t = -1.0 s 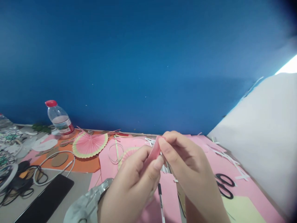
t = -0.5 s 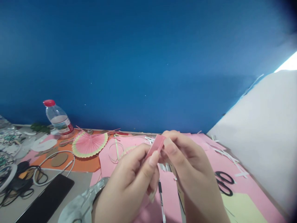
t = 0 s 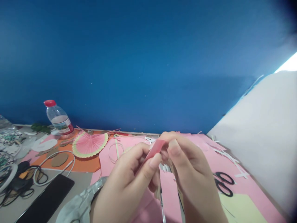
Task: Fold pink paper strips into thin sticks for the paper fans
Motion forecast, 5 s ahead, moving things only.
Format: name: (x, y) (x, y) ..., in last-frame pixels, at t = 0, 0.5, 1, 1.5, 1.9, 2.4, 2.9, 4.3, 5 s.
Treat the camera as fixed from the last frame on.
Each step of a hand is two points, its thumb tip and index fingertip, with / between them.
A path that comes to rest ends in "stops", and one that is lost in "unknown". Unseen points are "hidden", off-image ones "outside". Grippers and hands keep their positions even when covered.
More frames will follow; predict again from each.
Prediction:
pink paper strip: (154, 151) (155, 153) (152, 149) (152, 146) (150, 173) (151, 179) (151, 165) (156, 151) (156, 153)
left hand: (159, 153)/(159, 171) (158, 152)/(158, 174) (159, 150)/(157, 169) (154, 147)/(160, 171) (163, 145)/(161, 162) (154, 158)/(157, 176) (164, 146)/(159, 161) (158, 156)/(153, 180) (159, 156)/(154, 179)
right hand: (167, 139)/(159, 159) (165, 138)/(160, 157) (159, 141)/(158, 154) (173, 136)/(166, 158) (158, 151)/(167, 167) (159, 150)/(167, 172) (159, 146)/(162, 171) (168, 136)/(167, 155) (163, 134)/(171, 155)

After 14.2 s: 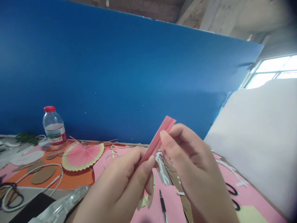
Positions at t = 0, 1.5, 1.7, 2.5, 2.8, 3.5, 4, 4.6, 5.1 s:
pink paper strip: (156, 142) (158, 135) (161, 134) (162, 129) (163, 128) (166, 134) (166, 136) (163, 130) (168, 125)
right hand: (161, 130)/(165, 151) (154, 135)/(156, 153) (154, 135)/(157, 153) (152, 135)/(158, 153) (154, 134)/(161, 154) (162, 127)/(171, 150) (156, 139)/(161, 156) (155, 138)/(159, 156) (158, 132)/(166, 152)

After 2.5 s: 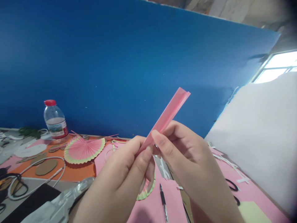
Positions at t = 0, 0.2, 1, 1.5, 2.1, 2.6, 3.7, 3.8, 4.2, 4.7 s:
pink paper strip: (163, 123) (164, 121) (167, 127) (168, 130) (164, 124) (170, 118) (168, 110) (165, 110) (177, 107) (187, 93)
left hand: (147, 147)/(148, 172) (149, 148)/(152, 170) (156, 150)/(159, 172) (157, 150)/(159, 159) (157, 148)/(158, 165) (161, 151)/(167, 163) (152, 148)/(152, 168) (154, 148)/(157, 170) (156, 150)/(155, 179) (159, 150)/(156, 181)
right hand: (153, 129)/(159, 147) (155, 128)/(162, 148) (163, 120)/(173, 144) (156, 132)/(162, 150) (156, 132)/(160, 150) (158, 125)/(167, 147) (153, 129)/(159, 151) (153, 130)/(162, 153) (158, 129)/(164, 149) (155, 129)/(163, 148)

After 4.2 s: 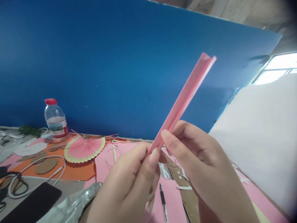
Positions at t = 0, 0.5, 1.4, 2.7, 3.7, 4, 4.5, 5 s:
pink paper strip: (180, 107) (190, 93) (187, 97) (193, 111) (198, 114) (216, 110) (187, 102) (180, 95)
left hand: (159, 149)/(157, 178) (161, 150)/(158, 181) (156, 147)/(159, 173) (156, 144)/(159, 148) (152, 142)/(160, 151) (136, 134)/(144, 143) (151, 141)/(157, 156) (152, 145)/(160, 160)
right hand: (161, 128)/(167, 149) (158, 128)/(166, 147) (156, 127)/(164, 149) (161, 123)/(161, 146) (178, 113)/(176, 134) (188, 111)/(187, 134) (160, 124)/(162, 145) (160, 123)/(169, 149)

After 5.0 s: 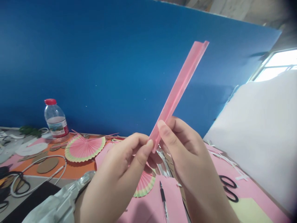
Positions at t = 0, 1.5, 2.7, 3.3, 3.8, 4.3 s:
pink paper strip: (177, 93) (177, 91) (156, 96) (158, 89) (159, 91) (177, 105)
left hand: (151, 143)/(158, 157) (145, 144)/(144, 159) (148, 141)/(150, 169) (146, 140)/(146, 166) unknown
right hand: (158, 121)/(167, 146) (153, 124)/(156, 145) (151, 124)/(157, 144) (149, 127)/(154, 144) (150, 126)/(156, 144) (155, 123)/(160, 148)

